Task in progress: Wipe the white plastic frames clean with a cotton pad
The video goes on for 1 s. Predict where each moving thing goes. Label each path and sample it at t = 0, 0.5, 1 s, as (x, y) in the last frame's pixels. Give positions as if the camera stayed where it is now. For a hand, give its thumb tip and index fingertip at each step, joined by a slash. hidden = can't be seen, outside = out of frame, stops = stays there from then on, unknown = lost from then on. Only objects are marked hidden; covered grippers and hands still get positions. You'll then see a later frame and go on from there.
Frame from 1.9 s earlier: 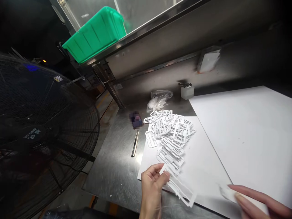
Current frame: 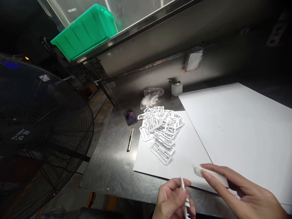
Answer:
white plastic frame: (185, 198) (189, 207) (186, 209)
white cotton pad: (211, 175) (208, 180) (204, 185)
left hand: (179, 184)/(187, 184) (198, 212)/(195, 198) (171, 172)/(198, 193)

